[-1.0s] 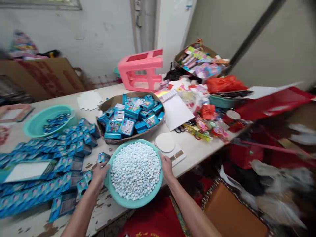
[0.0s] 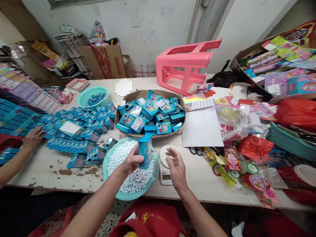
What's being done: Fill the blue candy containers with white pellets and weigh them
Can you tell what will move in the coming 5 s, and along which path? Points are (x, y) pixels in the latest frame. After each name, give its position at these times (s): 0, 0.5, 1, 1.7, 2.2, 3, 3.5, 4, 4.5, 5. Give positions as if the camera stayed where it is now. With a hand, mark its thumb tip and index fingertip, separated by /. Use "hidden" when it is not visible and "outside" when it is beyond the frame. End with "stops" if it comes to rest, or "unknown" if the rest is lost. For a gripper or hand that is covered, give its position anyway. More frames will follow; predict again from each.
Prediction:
blue candy container: (145, 151) (138, 167) (155, 181) (151, 176) (128, 170) (127, 167) (128, 165) (126, 167) (127, 167) (144, 168)
left hand: (142, 153)/(147, 140) (137, 160)/(146, 166) (132, 163)/(132, 152) (131, 156)/(131, 157) (116, 151)/(117, 153) (117, 147)/(118, 152) (117, 145)/(119, 148) (112, 146)/(117, 147) (109, 150)/(116, 148) (135, 156)/(135, 148)
right hand: (168, 158)/(170, 150) (137, 192)/(143, 170) (155, 182)/(162, 171) (148, 173)/(155, 165) (121, 173)/(127, 164) (122, 169)/(124, 162) (122, 168)/(126, 159) (119, 170)/(124, 160) (119, 170)/(125, 160) (139, 171)/(146, 162)

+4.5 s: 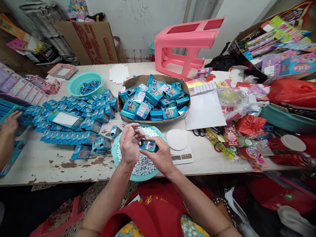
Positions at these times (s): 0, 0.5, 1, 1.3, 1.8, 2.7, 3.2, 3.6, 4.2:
blue candy container: (148, 145) (166, 145) (164, 146) (156, 146) (144, 146) (144, 142) (147, 142) (158, 140) (172, 139)
left hand: (132, 128)/(139, 126) (148, 138)/(146, 131) (148, 139)/(147, 142) (138, 131)/(139, 136) (130, 127)/(132, 134) (131, 119)/(132, 125) (136, 120)/(139, 124) (135, 122)/(138, 126) (150, 136)/(147, 139)
right hand: (141, 149)/(145, 139) (161, 149)/(166, 140) (160, 149)/(165, 141) (152, 150)/(155, 141) (139, 150)/(142, 141) (137, 145)/(141, 135) (141, 145)/(145, 136) (154, 145)/(158, 135) (169, 142)/(172, 135)

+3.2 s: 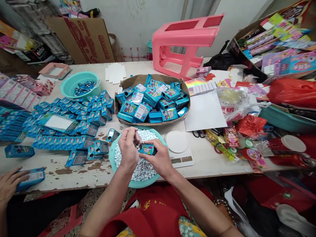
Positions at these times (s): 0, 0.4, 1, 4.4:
blue candy container: (146, 149) (156, 146) (170, 145) hidden
left hand: (133, 127)/(137, 130) (132, 128)/(136, 131) (149, 140)/(146, 143) (85, 204)/(90, 184)
right hand: (139, 153)/(144, 142) (154, 152)/(158, 141) (169, 148)/(173, 139) unknown

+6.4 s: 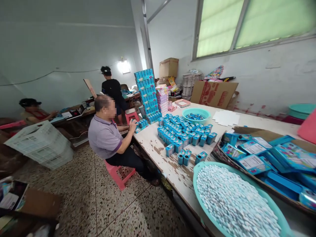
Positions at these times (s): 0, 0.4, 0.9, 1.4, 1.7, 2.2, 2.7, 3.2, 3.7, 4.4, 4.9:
blue candy container: hidden outside outside outside outside outside outside outside outside outside (300, 208)

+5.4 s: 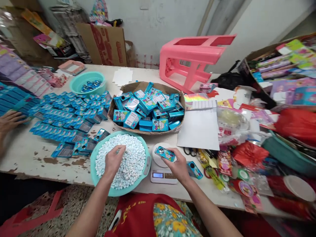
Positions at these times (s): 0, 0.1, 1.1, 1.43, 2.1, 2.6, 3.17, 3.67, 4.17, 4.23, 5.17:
blue candy container: (165, 154) (167, 153) (171, 156) (169, 157) (142, 157) (140, 156) (71, 158) stops
blue candy container: (194, 170) (194, 170) (194, 170) (194, 170) (194, 170) (194, 170) (194, 170) (192, 169) (163, 156) (161, 155) (122, 162)
left hand: (126, 147)/(125, 150) (124, 147)/(124, 148) (158, 148)/(156, 137) (166, 159)/(172, 149) (125, 142)/(132, 143) (122, 151)/(123, 145) (66, 164)/(57, 160) (72, 159)/(65, 158) (132, 149)/(129, 146) (129, 149)/(128, 148) (100, 144)/(100, 147)
right hand: (163, 158)/(165, 152) (166, 157)/(168, 152) (208, 182)/(213, 178) (199, 182)/(209, 177) (143, 162)/(144, 155) (138, 162)/(141, 154) (172, 162)/(185, 149) (185, 171)/(193, 169) (158, 158)/(162, 151) (155, 158)/(159, 151) (112, 170)/(116, 163)

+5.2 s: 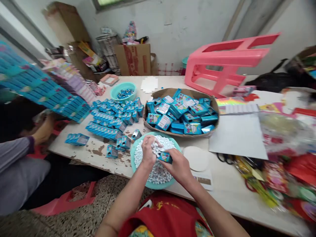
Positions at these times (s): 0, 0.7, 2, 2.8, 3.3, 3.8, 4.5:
blue candy container: (164, 157) (163, 157) (170, 151) (181, 154) (154, 127) (168, 155) (171, 152)
left hand: (156, 137)/(154, 140) (154, 137)/(154, 143) (163, 131)/(165, 133) (164, 148)/(164, 149) (163, 149)/(163, 148) (159, 135)/(159, 137) (164, 130)/(163, 135)
right hand: (163, 161)/(165, 155) (159, 161)/(162, 154) (167, 154)/(170, 146) (180, 156)/(183, 150) (152, 131)/(155, 124) (169, 156)/(170, 149) (169, 153)/(171, 146)

